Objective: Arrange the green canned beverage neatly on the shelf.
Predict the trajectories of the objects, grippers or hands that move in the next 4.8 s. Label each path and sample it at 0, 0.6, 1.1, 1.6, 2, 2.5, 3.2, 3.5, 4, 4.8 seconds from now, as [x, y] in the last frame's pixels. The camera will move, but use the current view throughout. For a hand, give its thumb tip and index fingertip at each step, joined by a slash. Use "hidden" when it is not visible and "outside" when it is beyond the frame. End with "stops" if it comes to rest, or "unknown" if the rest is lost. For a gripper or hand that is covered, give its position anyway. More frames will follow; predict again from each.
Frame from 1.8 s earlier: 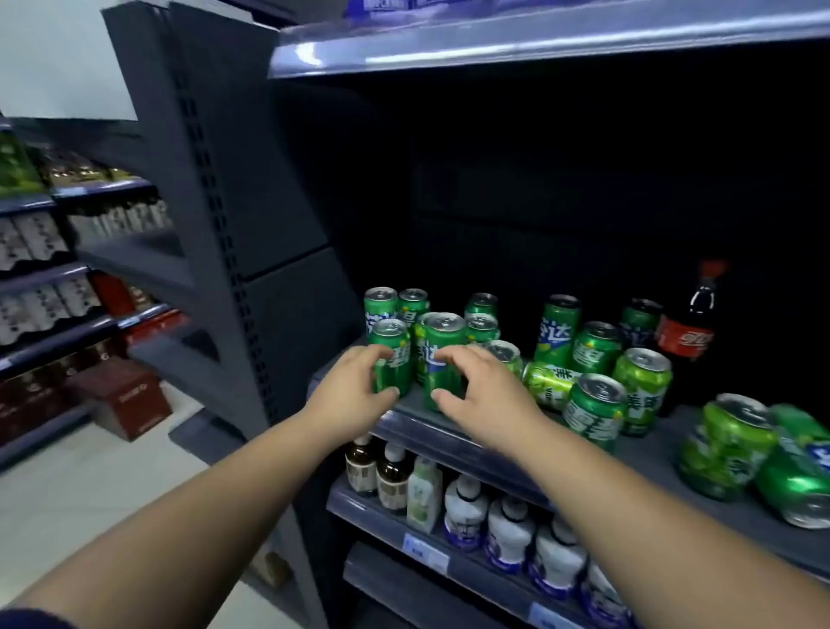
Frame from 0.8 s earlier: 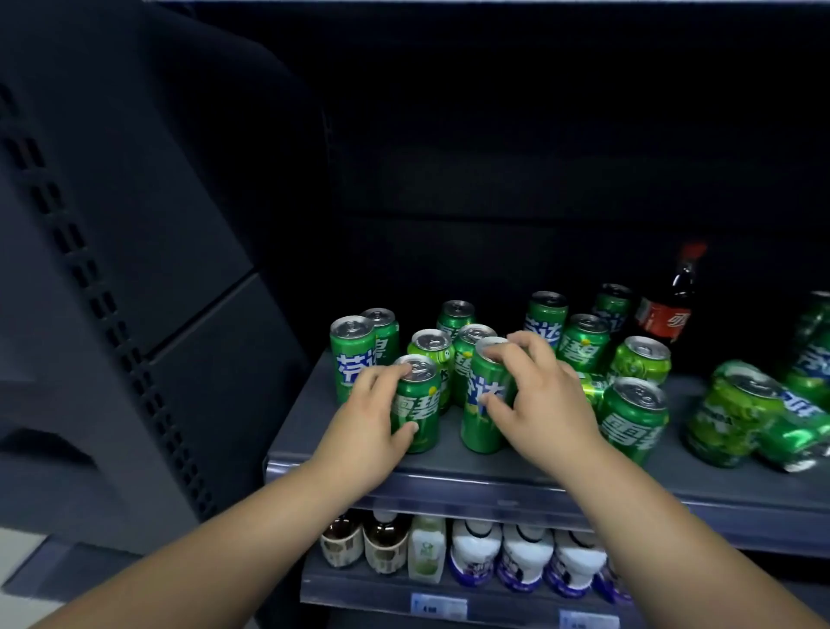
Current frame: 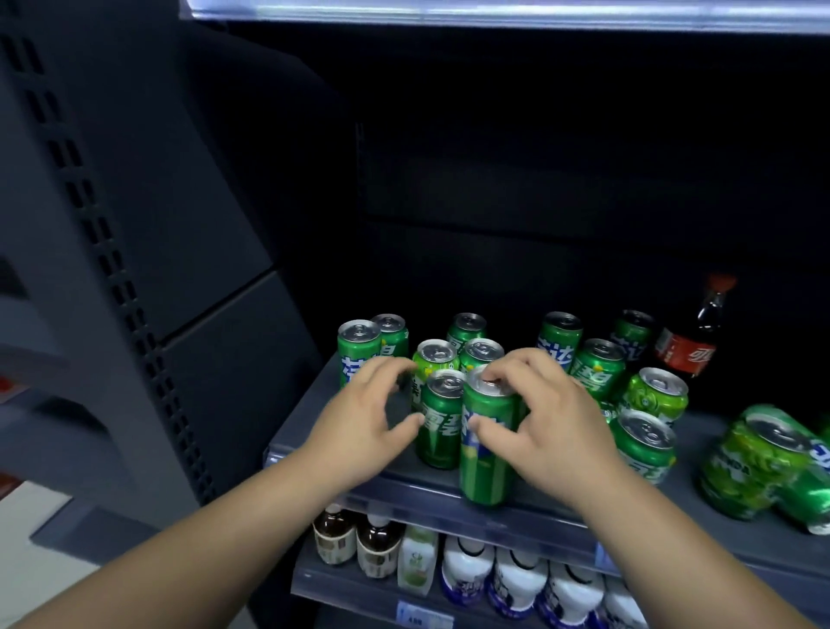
green Sprite can: [441, 419] [441, 419] [441, 419] [441, 419] [452, 416] [575, 410] outside outside outside outside
tall green Fanta can: [488, 437] [335, 391] [329, 396] [329, 394] [330, 386] stops
green Sprite can: [390, 337] [390, 337] [390, 337] [392, 343] [491, 307] [776, 408] outside outside outside outside
lime-green Mirinda can: [755, 464] [755, 464] [755, 464] [755, 464] [755, 464] [755, 464] [755, 464] [755, 464] [755, 464] [756, 482]
left hand: [423, 417]/[417, 363] [354, 426]/[324, 362] [345, 423]/[313, 365] [345, 383]/[313, 324] [482, 413]/[460, 348] [592, 416]/[572, 356] outside outside outside [814, 488]/[807, 444]
right hand: [471, 421]/[477, 381] [317, 386]/[343, 337] [396, 348]/[392, 305] [385, 338]/[390, 306] [483, 304]/[513, 265] [764, 390]/[800, 326] outside outside outside outside

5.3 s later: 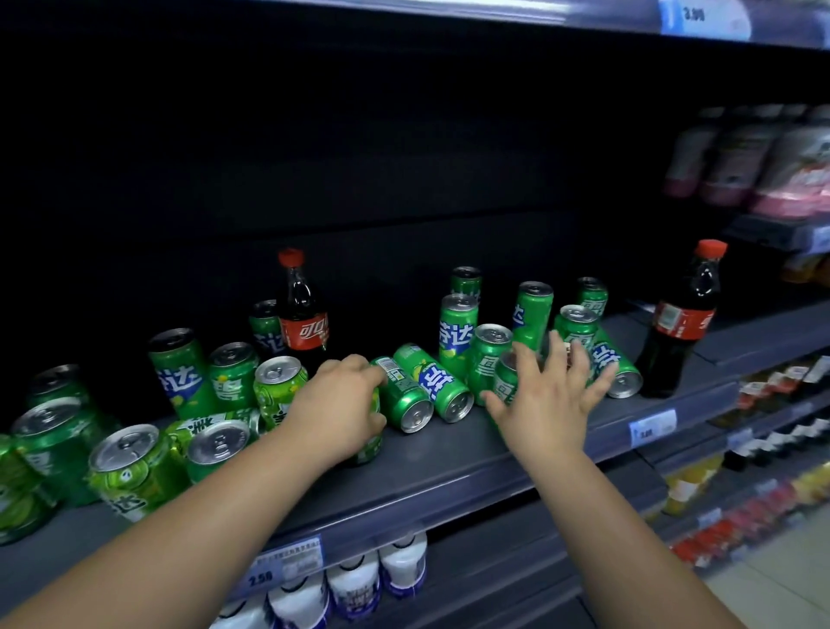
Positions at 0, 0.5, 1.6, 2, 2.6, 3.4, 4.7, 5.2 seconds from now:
lime-green Mirinda can: [364, 425] [365, 427] [362, 416] [354, 410] stops
tall green Fanta can: [434, 381] [429, 379] [454, 408] [217, 398] outside outside outside outside
left hand: [384, 417]/[385, 378] [383, 420]/[386, 380] [373, 421]/[363, 359] [54, 450]/[51, 408] outside outside outside outside
right hand: [481, 400]/[513, 356] [419, 400]/[470, 366] [432, 385]/[439, 358] [170, 366]/[174, 312] outside outside outside outside

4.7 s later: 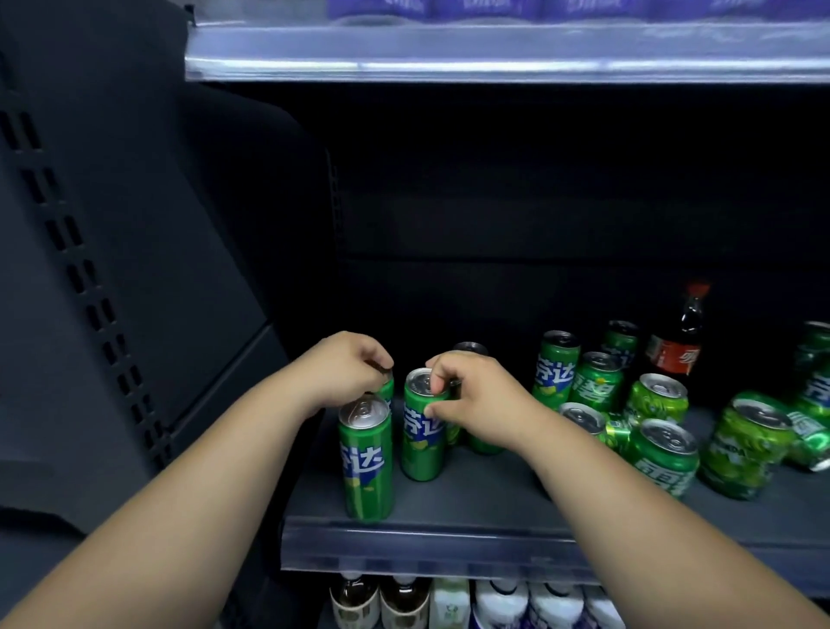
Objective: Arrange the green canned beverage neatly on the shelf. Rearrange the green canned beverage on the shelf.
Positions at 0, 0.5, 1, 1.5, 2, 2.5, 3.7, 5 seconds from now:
lime-green Mirinda can: hidden hidden hidden [451, 412] [457, 405] [683, 338] outside outside
green Sprite can: [497, 397] [497, 397] [497, 397] [491, 410] [539, 381] outside hidden outside
left hand: [383, 381]/[393, 366] [394, 387]/[388, 371] [406, 385]/[399, 375] [470, 395]/[460, 354] [477, 402]/[470, 365] [737, 342]/[722, 287] outside outside
right hand: [425, 411]/[439, 394] [418, 409]/[428, 393] [418, 407]/[427, 392] [486, 400]/[472, 351] [537, 377]/[552, 324] outside outside outside

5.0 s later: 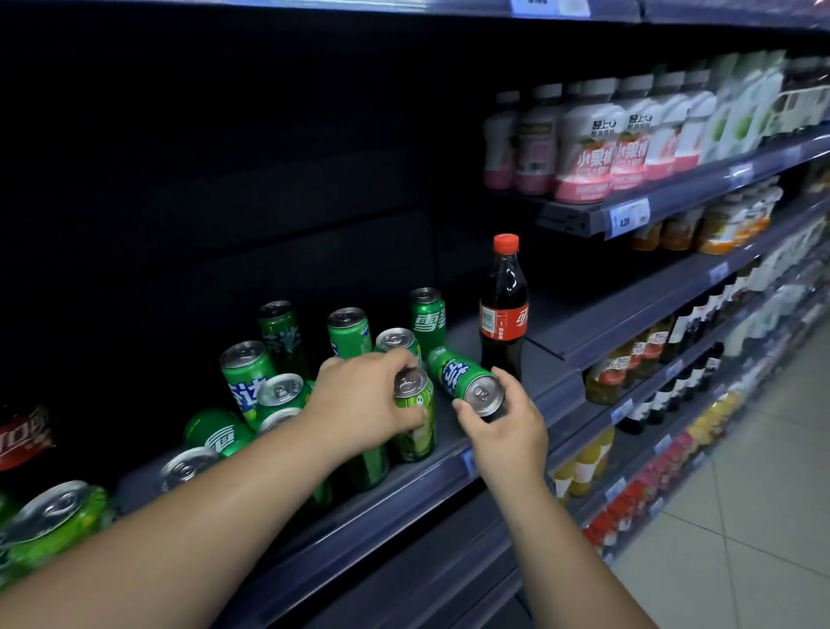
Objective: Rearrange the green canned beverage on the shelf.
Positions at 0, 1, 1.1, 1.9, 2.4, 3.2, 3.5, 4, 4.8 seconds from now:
tall green Fanta can: [464, 380] outside outside outside outside outside stops
Coca-Cola bottle with red cap: [19, 434] [19, 434] [19, 434] [19, 434] [19, 434] [19, 434] [9, 424] [99, 377] [103, 384]
left hand: [426, 411]/[415, 367] outside outside unknown
right hand: [456, 401]/[491, 370] outside outside outside outside outside outside [26, 400]/[94, 340] outside

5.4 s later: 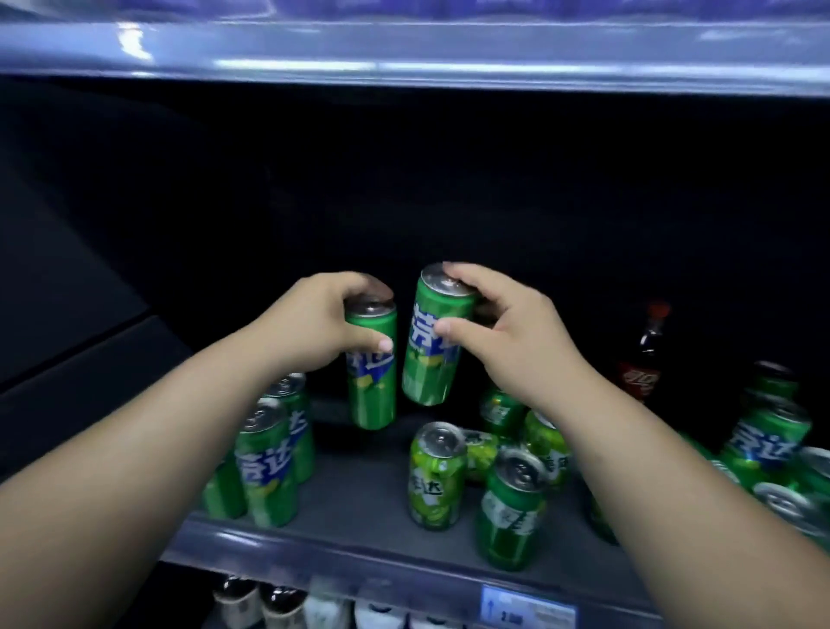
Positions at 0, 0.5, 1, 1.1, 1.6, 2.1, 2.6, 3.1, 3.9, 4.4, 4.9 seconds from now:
tall green Fanta can: [371, 363] [327, 426] [324, 434] [323, 435] [339, 394] [334, 394] hidden hidden hidden hidden hidden
tall green Fanta can: [436, 335] [365, 450] [347, 471] [348, 471] [308, 470] [303, 471] [314, 487] stops
tall green Fanta can: [768, 438] [768, 438] [768, 438] [768, 438] [768, 438] [768, 438] [768, 438] [768, 438] [768, 438] [763, 431] [732, 438]
left hand: [394, 349]/[393, 296] [349, 420]/[361, 360] [339, 397]/[355, 369] [338, 396]/[353, 370] [341, 388]/[352, 373] [337, 390]/[347, 380] [383, 375]/[400, 332] [550, 554]/[570, 442] outside outside/[811, 388] [785, 444]/[779, 400]
right hand: [440, 325]/[447, 263] [352, 444]/[369, 373] [353, 460]/[363, 430] [347, 470]/[365, 430] [320, 465]/[325, 428] [307, 465]/[323, 424] [450, 453]/[467, 414] [701, 532]/[731, 488] outside outside outside

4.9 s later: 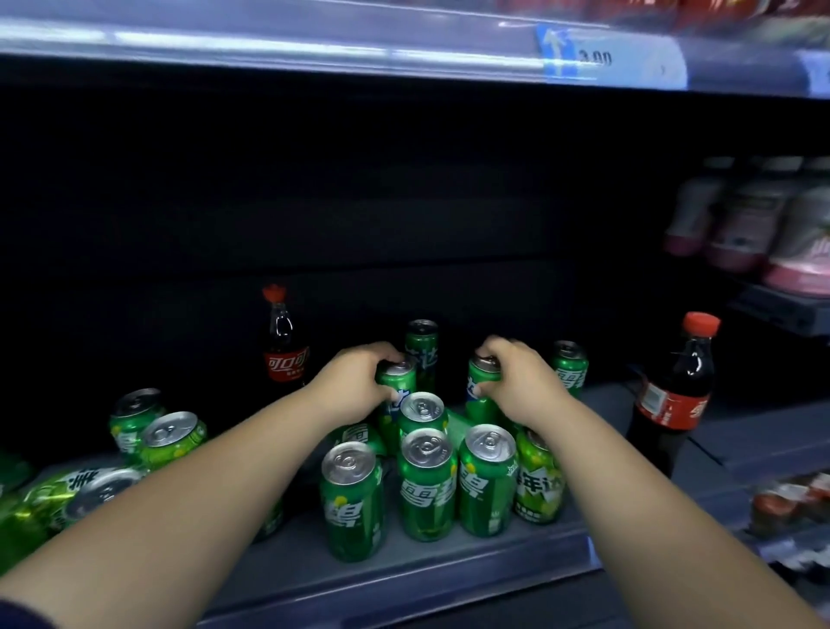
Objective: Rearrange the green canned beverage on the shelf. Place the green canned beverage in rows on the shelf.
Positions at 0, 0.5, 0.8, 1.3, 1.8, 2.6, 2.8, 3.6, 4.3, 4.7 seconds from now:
tall green Fanta can: [396, 396] [275, 323] [1, 390] outside outside outside outside outside outside outside
tall green Fanta can: [484, 388] [378, 324] [105, 401] outside outside [12, 559] [7, 564] outside outside outside
green Sprite can: [122, 537] [122, 537] [122, 537] [122, 537] [122, 537] [149, 553] [136, 561] [110, 546] stops
left hand: [396, 396]/[399, 356] [249, 308]/[257, 254] outside outside outside outside outside outside outside outside
right hand: [473, 388]/[478, 352] [368, 309]/[376, 253] [88, 360]/[99, 296] outside outside outside outside outside outside outside

